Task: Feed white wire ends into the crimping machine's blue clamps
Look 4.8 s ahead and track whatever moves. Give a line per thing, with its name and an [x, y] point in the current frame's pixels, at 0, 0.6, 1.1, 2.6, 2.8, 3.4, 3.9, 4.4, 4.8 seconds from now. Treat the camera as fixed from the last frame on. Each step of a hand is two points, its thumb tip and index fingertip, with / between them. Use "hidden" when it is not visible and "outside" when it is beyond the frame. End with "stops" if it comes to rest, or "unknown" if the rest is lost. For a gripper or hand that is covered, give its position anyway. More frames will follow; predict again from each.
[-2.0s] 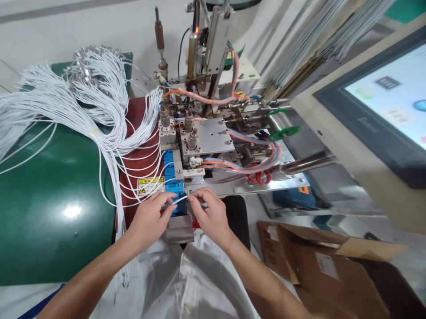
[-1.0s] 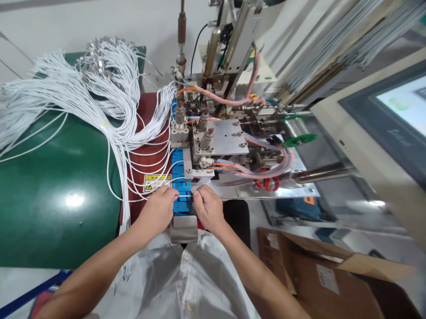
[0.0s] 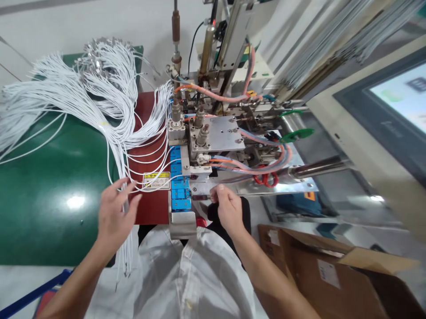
left hand: [137, 197]/[135, 182] [146, 211]/[140, 190] [141, 240]/[151, 239] [193, 206]/[197, 203] [194, 205]/[197, 206] [193, 205]/[195, 210] [195, 206]/[195, 214] [195, 207]/[197, 210] [192, 208]/[194, 208]
right hand: [220, 184]/[213, 197] [224, 185]/[217, 199] [223, 186]/[217, 201] [209, 196]/[203, 201] [203, 201]/[200, 204] [198, 201]/[199, 206] [202, 202]/[202, 205] [201, 204]/[201, 209] [198, 204]/[201, 209]

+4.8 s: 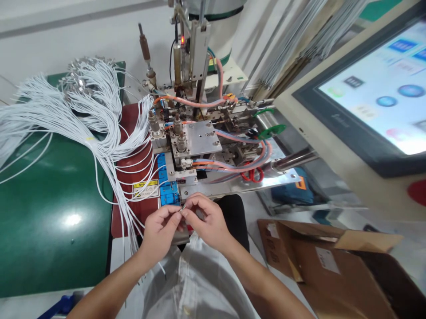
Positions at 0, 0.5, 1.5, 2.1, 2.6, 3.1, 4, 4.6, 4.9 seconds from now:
white wire: [179, 211] [176, 211] [175, 205] [172, 199] [171, 199] [171, 200] [157, 188] stops
white wire: hidden hidden hidden hidden hidden hidden [129, 241] [186, 213] [187, 211]
left hand: [180, 213]/[183, 213] [175, 212]/[177, 214] [171, 210]/[173, 202] [162, 201]/[167, 201] [161, 201]/[168, 201] [161, 201]/[168, 202] [140, 254]/[141, 255] [179, 222]/[182, 205] [180, 214]/[187, 209]
right hand: [185, 209]/[187, 213] [184, 209]/[183, 219] [188, 200]/[187, 205] [184, 198]/[183, 202] [184, 195]/[183, 200] [182, 192]/[186, 204] [202, 188]/[200, 200] [202, 210]/[198, 210] [198, 207]/[192, 206]

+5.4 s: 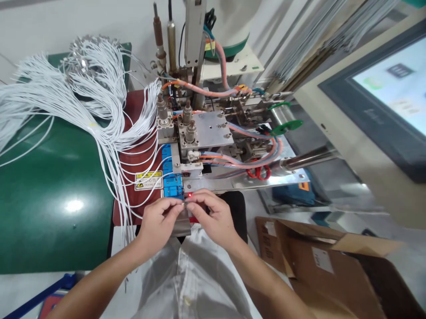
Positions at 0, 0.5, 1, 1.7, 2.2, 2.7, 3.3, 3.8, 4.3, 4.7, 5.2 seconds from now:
white wire: [183, 203] [182, 203] [182, 202] [179, 202] [179, 201] [179, 200] [176, 196] [174, 191] [174, 191] [174, 191] [160, 180]
left hand: [179, 205]/[182, 206] [181, 203]/[182, 210] [181, 203]/[181, 210] [179, 205]/[181, 207] [177, 204]/[179, 206] [179, 204]/[179, 205] [169, 200]/[172, 199] [165, 192]/[169, 193] [165, 194]/[170, 195] [162, 198]/[170, 193] [130, 238]/[131, 243]
right hand: [192, 201]/[189, 203] [188, 200]/[186, 204] [188, 200]/[188, 207] [186, 202]/[183, 206] [186, 198]/[186, 207] [185, 198]/[184, 201] [190, 193]/[188, 197] [188, 191]/[188, 196] [186, 184]/[189, 196] [196, 178]/[194, 189] [214, 181]/[204, 196]

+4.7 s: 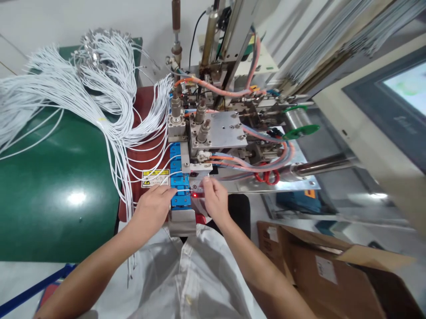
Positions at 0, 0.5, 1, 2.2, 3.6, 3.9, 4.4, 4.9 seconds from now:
white wire: [182, 190] [168, 177] stops
white wire: hidden [134, 220] [193, 211] [195, 202] [192, 200] [191, 199] [191, 203] [188, 199]
left hand: [169, 196]/[177, 192] [134, 235]/[135, 240] [171, 213]/[175, 210] [194, 205]/[195, 205] [191, 204]/[191, 204] [190, 203]/[190, 202] [187, 207]/[193, 206] [185, 201]/[184, 201]
right hand: [205, 179]/[201, 190] [225, 183]/[212, 197] [240, 199]/[213, 206] [203, 201]/[202, 206] [198, 199]/[197, 203] [198, 200]/[196, 204] [198, 204]/[197, 207] [195, 199]/[193, 207]

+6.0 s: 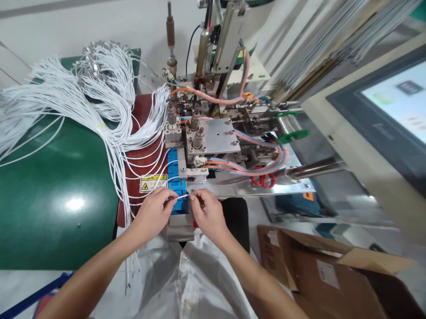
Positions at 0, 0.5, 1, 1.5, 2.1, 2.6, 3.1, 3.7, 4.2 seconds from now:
white wire: [181, 197] [180, 195] [180, 195] [174, 188] [167, 183] stops
white wire: hidden hidden hidden hidden [161, 237] [206, 207] [199, 209] [194, 202] [191, 204]
left hand: [174, 200]/[179, 199] [171, 196]/[176, 198] [171, 198]/[177, 199] [164, 208]/[174, 200] [152, 230]/[149, 234] [198, 213]/[204, 197] [198, 212]/[201, 214] [189, 205]/[194, 207] [188, 208]/[191, 207]
right hand: [193, 197]/[191, 200] [193, 196]/[191, 200] [191, 190]/[192, 202] [213, 185]/[207, 194] [215, 193]/[207, 203] [215, 206]/[208, 202] [203, 206]/[200, 213] [199, 199]/[198, 205] [196, 202]/[196, 208]

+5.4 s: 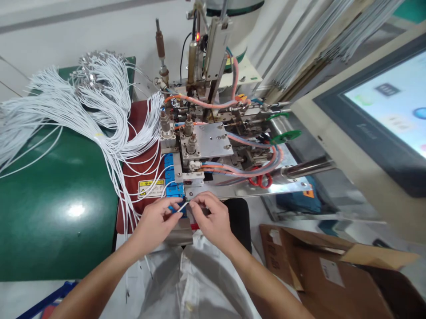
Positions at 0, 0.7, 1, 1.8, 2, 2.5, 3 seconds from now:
white wire: [182, 206] [176, 199] [176, 200] [163, 189] stops
white wire: hidden hidden hidden hidden [128, 231] [130, 226] [194, 209]
left hand: [179, 212]/[181, 202] [168, 201]/[173, 203] [167, 202]/[172, 204] [153, 240]/[153, 241] [136, 247]/[137, 251] [134, 238]/[132, 247] [179, 215]/[186, 209]
right hand: [193, 202]/[192, 207] [190, 198]/[189, 204] [188, 193]/[189, 203] [209, 190]/[204, 202] [210, 190]/[204, 203] [211, 194]/[206, 207] [236, 205]/[213, 202]

